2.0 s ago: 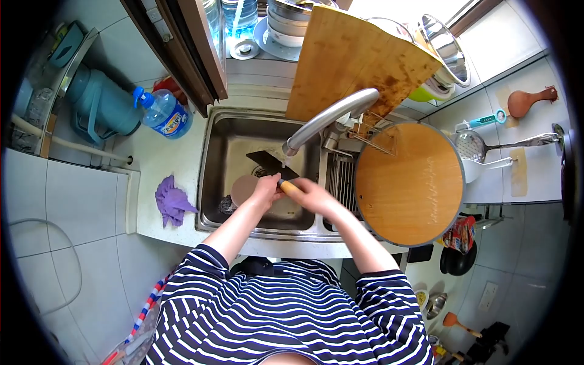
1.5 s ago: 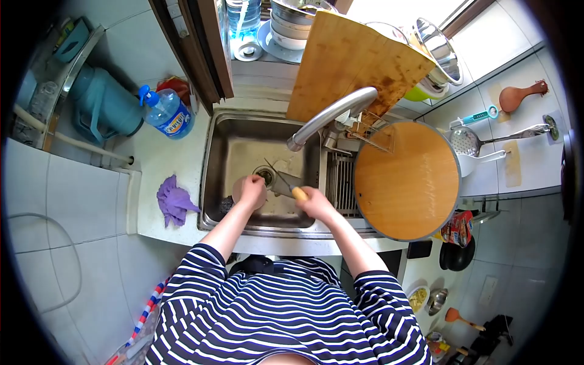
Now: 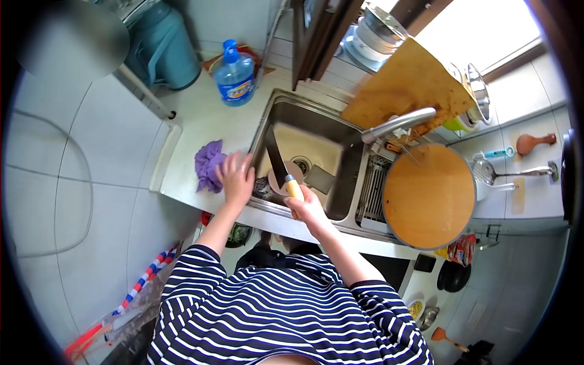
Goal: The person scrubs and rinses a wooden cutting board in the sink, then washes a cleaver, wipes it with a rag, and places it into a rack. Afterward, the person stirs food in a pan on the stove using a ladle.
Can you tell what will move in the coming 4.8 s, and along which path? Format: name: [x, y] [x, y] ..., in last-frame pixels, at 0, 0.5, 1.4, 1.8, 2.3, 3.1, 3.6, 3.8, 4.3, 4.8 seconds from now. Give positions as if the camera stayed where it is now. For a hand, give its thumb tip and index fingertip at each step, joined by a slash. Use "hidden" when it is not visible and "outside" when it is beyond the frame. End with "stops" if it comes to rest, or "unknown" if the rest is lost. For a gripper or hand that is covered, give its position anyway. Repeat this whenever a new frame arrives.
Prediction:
cleaver with wooden handle: [281, 166] [280, 159] [339, 181] [376, 204] [402, 233] [419, 243] [437, 318] outside outside outside
purple rag: [210, 165] [253, 167] [318, 162] [337, 173] [396, 190] [399, 189] [432, 330] [426, 347] outside outside
left hand: [253, 171]/[249, 156] [248, 168]/[245, 152] [334, 154]/[324, 141] [348, 160]/[344, 160] [409, 204]/[407, 181] [412, 180]/[413, 179] [425, 339]/[437, 337] [423, 353]/[433, 349] outside outside
right hand: [286, 201]/[288, 192] [286, 196]/[286, 186] [335, 225]/[345, 213] [358, 240]/[357, 227] [389, 266]/[390, 246] [400, 278]/[402, 266] [398, 346]/[403, 337] outside outside outside

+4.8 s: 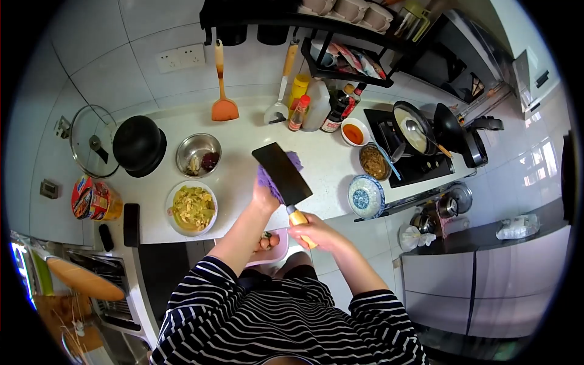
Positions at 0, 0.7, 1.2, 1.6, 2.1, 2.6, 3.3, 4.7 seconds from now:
cleaver with wooden handle: [287, 184] [332, 147] [341, 141] [366, 118] [393, 85] [402, 54] outside outside
purple rag: [274, 177] [302, 170] [304, 192] [299, 194] stops
left hand: [270, 157]/[288, 154] [317, 151]/[311, 152] [321, 180]/[306, 173] [342, 131]/[341, 119] [376, 74]/[372, 77] [388, 39]/[385, 45] outside outside
right hand: [289, 231]/[292, 228] [349, 176]/[349, 175] [362, 172]/[361, 167] [388, 154]/[390, 146] [417, 129]/[417, 106] [412, 73]/[409, 52] outside outside

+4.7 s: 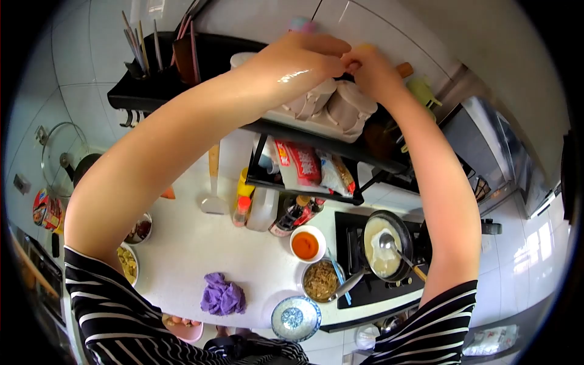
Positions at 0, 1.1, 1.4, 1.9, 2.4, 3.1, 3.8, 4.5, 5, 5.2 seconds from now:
metal ladle with wooden handle: [403, 256] [403, 256] [403, 256] [403, 256] [419, 263] [393, 266] [400, 259] [400, 269] [414, 248] [410, 241]
left hand: [343, 69]/[345, 55] [249, 296]/[244, 277] [321, 305]/[326, 286] [354, 286]/[354, 269] [362, 285]/[353, 278] stops
right hand: [353, 67]/[344, 65] [253, 304]/[265, 284] [336, 307]/[346, 288] [416, 280]/[427, 269] [433, 286]/[437, 275] [407, 290]/[409, 281] [412, 278]/[409, 273] [420, 286]/[412, 283] [425, 274]/[430, 264] [422, 266]/[424, 257]

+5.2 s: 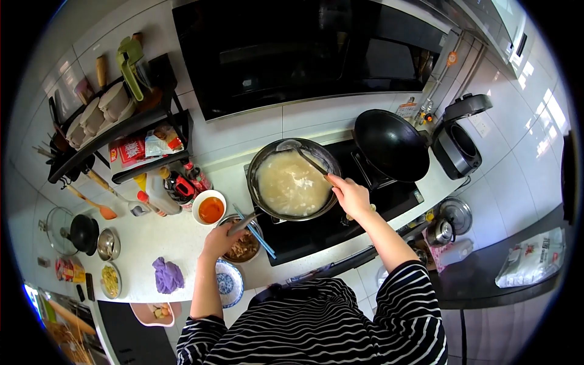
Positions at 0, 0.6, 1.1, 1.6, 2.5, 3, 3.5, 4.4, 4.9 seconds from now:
metal ladle with wooden handle: [311, 162] [342, 191] [306, 210] [311, 174] [309, 199] [333, 205] [304, 188] [305, 204] [303, 202]
right hand: [336, 188]/[331, 175] [373, 204]/[368, 200] [334, 215]/[330, 221] [333, 204]/[331, 185] [358, 209]/[335, 203] [376, 217]/[358, 210] [332, 216]/[322, 199] [327, 230]/[322, 217] [332, 228]/[324, 217]

